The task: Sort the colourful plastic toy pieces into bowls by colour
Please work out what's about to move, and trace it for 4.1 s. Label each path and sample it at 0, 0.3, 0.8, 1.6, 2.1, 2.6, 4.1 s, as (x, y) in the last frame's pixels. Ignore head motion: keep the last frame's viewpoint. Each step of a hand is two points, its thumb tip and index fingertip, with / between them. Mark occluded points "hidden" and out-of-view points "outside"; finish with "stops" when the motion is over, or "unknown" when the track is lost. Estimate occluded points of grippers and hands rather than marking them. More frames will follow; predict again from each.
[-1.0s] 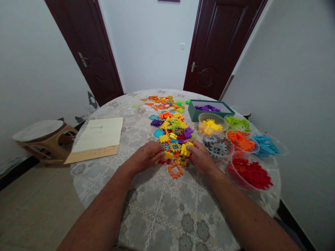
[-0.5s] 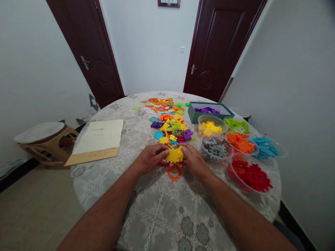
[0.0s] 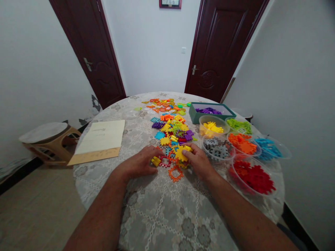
solid yellow toothed square: (183, 153) (179, 156) (179, 159) (210, 127) (212, 124) hidden hidden
small yellow connector: (156, 161) (157, 157) (171, 155) hidden hidden hidden hidden
left hand: (156, 169)/(164, 157) (157, 161)/(161, 155) (172, 160)/(175, 153) (157, 144)/(158, 142) stops
right hand: (182, 152)/(181, 146) (179, 155)/(177, 149) (176, 159)/(175, 150) (213, 120)/(214, 118) (211, 117)/(213, 114) (224, 117)/(223, 113) (273, 149)/(270, 146)

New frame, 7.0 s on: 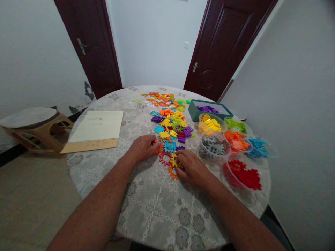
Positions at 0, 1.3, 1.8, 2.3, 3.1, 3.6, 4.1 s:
yellow toothed frame: (175, 161) hidden (172, 134) (165, 140) (170, 140) (201, 119) hidden
yellow toothed tile: (164, 135) (149, 131) (152, 133) (164, 139) (170, 139) (202, 119) hidden
left hand: (159, 144)/(154, 148) (146, 129)/(146, 127) (151, 137)/(151, 128) (164, 143)/(168, 136) (165, 144)/(167, 136) (158, 135)/(159, 133) (154, 134)/(156, 133)
right hand: (177, 169)/(175, 167) (165, 138)/(161, 131) (172, 132)/(173, 135) unknown

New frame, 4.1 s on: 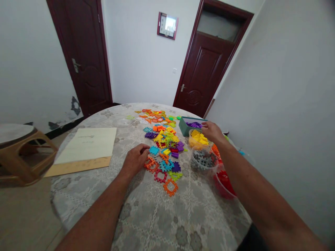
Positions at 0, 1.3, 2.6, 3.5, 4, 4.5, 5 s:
lime green toothed piece: (175, 176) (174, 179) (179, 176) (178, 165) (175, 163) (172, 163) (173, 161)
left hand: (149, 151)/(151, 150) (164, 175)/(169, 167) (152, 157)/(153, 154) (151, 155)/(154, 154) (160, 164)/(162, 162) (153, 158)/(153, 159) (152, 157)/(151, 159)
right hand: (201, 128)/(200, 125) (178, 184)/(174, 176) (178, 182)/(180, 181) (176, 169)/(180, 173) (174, 167)/(175, 172) (171, 167)/(172, 170) (172, 169)/(170, 166)

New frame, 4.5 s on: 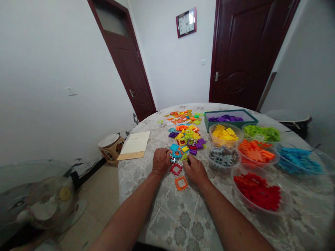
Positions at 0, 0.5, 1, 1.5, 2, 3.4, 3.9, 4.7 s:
lime green toothed piece: (185, 157) (186, 155) (184, 157) (179, 157) (175, 155) (155, 145) (155, 144) (163, 146)
left hand: (168, 152)/(170, 153) (169, 152)/(170, 153) (170, 152)/(170, 153) (172, 158)/(173, 154) (173, 156)/(173, 160) (156, 145)/(155, 147) (157, 145)/(156, 146) (163, 148)/(165, 148)
right hand: (185, 161)/(186, 163) (186, 163)/(184, 160) (187, 164)/(184, 161) (183, 162)/(181, 160) (188, 159)/(184, 153) (190, 164)/(189, 155) (183, 166)/(180, 155) (218, 110)/(218, 108)

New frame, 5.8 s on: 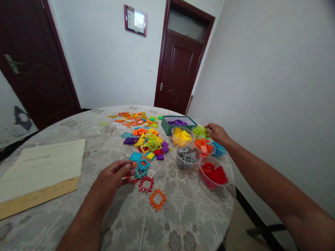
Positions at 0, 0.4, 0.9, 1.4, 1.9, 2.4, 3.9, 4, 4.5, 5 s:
bunch of lime green toothed pieces: (154, 143) (154, 143) (154, 143) (154, 143) (145, 152) (146, 161) (132, 163) (130, 163) (115, 165) (122, 168)
left hand: (134, 164)/(133, 164) (126, 162)/(125, 162) (124, 163)/(124, 164) (123, 162)/(124, 164) (119, 163)/(122, 164) (125, 165)/(127, 165) (131, 169)/(128, 162) (127, 167)/(122, 160) (120, 168)/(114, 159) (126, 171)/(122, 159)
right hand: (208, 130)/(205, 129) (207, 134)/(205, 133) (208, 137)/(206, 135) (159, 145)/(157, 140) (147, 159)/(149, 152) (149, 164)/(150, 164) (145, 166)/(141, 160) (148, 162)/(146, 156) (146, 162)/(145, 156) (130, 169)/(128, 166)

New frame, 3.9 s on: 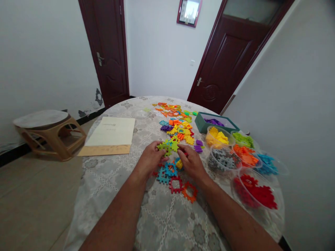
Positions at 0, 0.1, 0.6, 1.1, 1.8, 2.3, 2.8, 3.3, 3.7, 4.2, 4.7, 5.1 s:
bunch of lime green toothed pieces: (169, 146) (166, 145) (156, 143) (160, 148) (155, 146) (158, 147) (162, 146) (167, 145) (183, 152) (254, 130) (241, 136) (242, 135)
left hand: (169, 151)/(166, 144) (165, 148)/(162, 141) (160, 146)/(155, 138) (165, 151)/(161, 140) (158, 151)/(153, 139) (162, 148)/(159, 139) (167, 151)/(164, 141) (171, 149)/(169, 142) (169, 144)/(171, 144) (155, 140)/(155, 140) unknown
right hand: (179, 152)/(176, 146) (181, 150)/(179, 144) (178, 150)/(177, 144) (167, 150)/(165, 147) (177, 148)/(177, 147) (163, 157)/(163, 151) (163, 156)/(163, 144) (165, 151)/(167, 141) (184, 156)/(181, 144) (255, 135)/(253, 129) (248, 135)/(244, 129) (250, 133)/(244, 129)

